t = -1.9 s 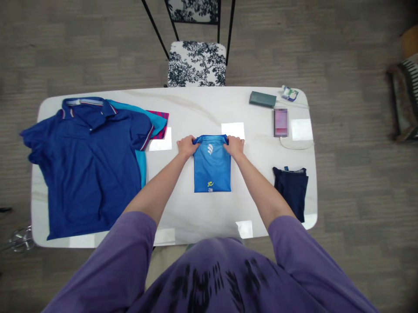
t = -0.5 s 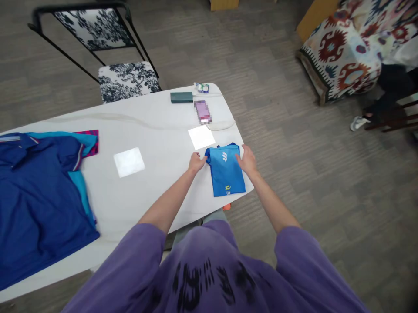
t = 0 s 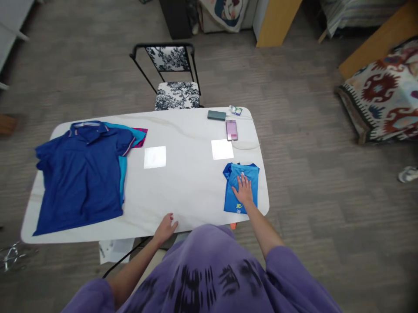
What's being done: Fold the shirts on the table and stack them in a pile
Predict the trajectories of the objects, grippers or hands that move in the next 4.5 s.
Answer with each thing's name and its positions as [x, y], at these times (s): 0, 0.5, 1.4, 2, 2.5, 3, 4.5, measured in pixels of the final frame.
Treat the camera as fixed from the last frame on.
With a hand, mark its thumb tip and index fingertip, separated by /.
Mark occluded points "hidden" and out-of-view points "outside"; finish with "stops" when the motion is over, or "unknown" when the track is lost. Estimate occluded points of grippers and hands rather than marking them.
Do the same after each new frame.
dark blue polo shirt with striped trim: [85, 178] [85, 178] [80, 177] [81, 176] [126, 177] [178, 171] [178, 167]
left hand: [178, 221]/[175, 215] [112, 218]/[111, 215] [102, 215]/[106, 213] [100, 220]/[102, 222] [157, 220]/[155, 218] [213, 216]/[212, 215] [152, 204]/[148, 189]
right hand: [233, 187]/[235, 176] [192, 194]/[197, 190] [107, 137]/[116, 135] [125, 133]/[129, 133] [174, 132]/[178, 134] [227, 130]/[230, 131] [190, 196]/[197, 183]

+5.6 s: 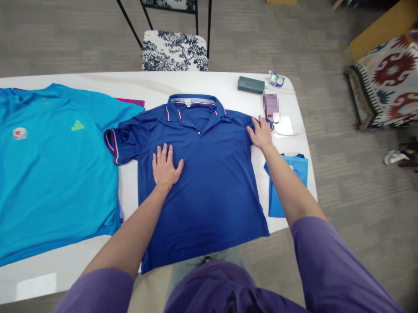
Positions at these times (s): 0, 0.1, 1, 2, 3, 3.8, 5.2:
dark blue polo shirt with striped trim: [199, 178] [199, 178] [198, 176] [197, 175] [192, 178] [198, 166] [196, 173]
left hand: [182, 160]/[171, 145] [182, 161]/[171, 145] [180, 159]/[170, 144] [180, 158]/[170, 144] [133, 142]/[119, 125] [185, 121]/[178, 104] [82, 136]/[74, 132]
right hand: [248, 128]/[254, 118] [248, 128]/[255, 119] [261, 123]/[266, 124] [233, 132]/[239, 118] [223, 136]/[234, 121] [214, 108]/[218, 99] [158, 264]/[158, 266]

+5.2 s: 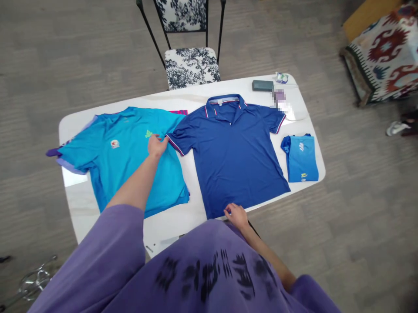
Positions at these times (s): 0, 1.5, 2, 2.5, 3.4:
dark blue polo shirt with striped trim: [235, 156] [232, 158] [247, 160] [244, 154] [244, 159]
left hand: [168, 139]/[161, 137] [161, 141]/[157, 139] [224, 102]/[220, 104] [240, 128]/[235, 119] [253, 181]/[251, 167]
right hand: [226, 212]/[226, 213] [222, 234]/[219, 234] [258, 208]/[256, 207] [244, 192]/[247, 183] [264, 197]/[265, 186]

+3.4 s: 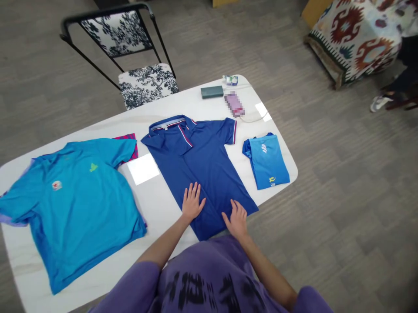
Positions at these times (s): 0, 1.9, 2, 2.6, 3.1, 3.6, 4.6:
dark blue polo shirt with striped trim: [202, 174] [188, 178] [184, 178] [186, 175] [184, 174] [180, 173] [180, 192]
right hand: [223, 216]/[225, 202] [207, 239]/[202, 231] [204, 231]/[201, 224] [178, 137]/[179, 127] [172, 152]/[168, 142] [179, 179]/[176, 165] [221, 242]/[220, 246]

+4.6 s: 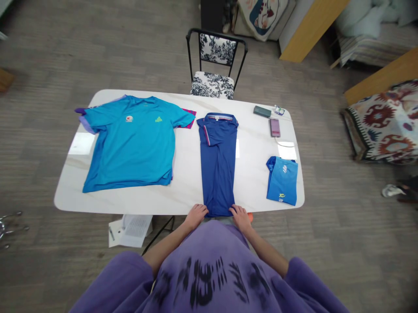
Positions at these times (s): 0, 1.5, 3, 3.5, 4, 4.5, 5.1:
dark blue polo shirt with striped trim: [217, 163] [218, 142] [244, 171] [308, 192] [292, 174] [279, 156] [279, 156]
left hand: [205, 217]/[209, 218] [217, 128]/[215, 122] [235, 167]/[227, 164] [302, 170]/[294, 165] [283, 190]/[283, 179] [208, 192]/[204, 187] [164, 175]/[160, 172]
right hand: [233, 212]/[232, 214] [224, 129]/[224, 123] [270, 175]/[272, 174] [336, 181]/[335, 179] [291, 174]/[290, 168] [291, 171]/[287, 164] [204, 151]/[208, 153]

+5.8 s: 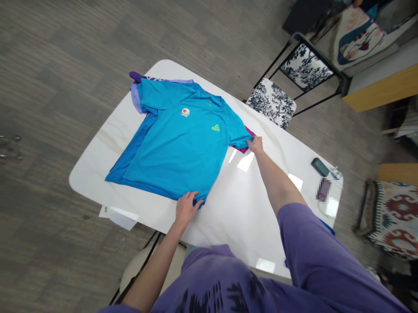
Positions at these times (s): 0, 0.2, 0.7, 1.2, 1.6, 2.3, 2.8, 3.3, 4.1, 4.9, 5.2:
turquoise T-shirt with green logo: [185, 143] [184, 144] [185, 139] [187, 140] [201, 156] [267, 207] [256, 190] [253, 201] [252, 205] [281, 272] outside
left hand: [199, 200]/[199, 195] [200, 200]/[203, 199] [198, 198]/[200, 196] [201, 200]/[201, 202] [213, 223]/[215, 223] [281, 218]/[279, 208] [267, 173]/[263, 159] [248, 236]/[247, 219] [269, 161]/[264, 161] [286, 283]/[287, 278] unknown
right hand: [247, 139]/[250, 137] [246, 138]/[249, 139] [251, 136]/[253, 137] [256, 140]/[257, 139] [268, 155]/[268, 154] [307, 202]/[307, 194] [287, 188]/[295, 178] [272, 243]/[276, 229] [296, 180]/[294, 178] outside/[358, 307] outside

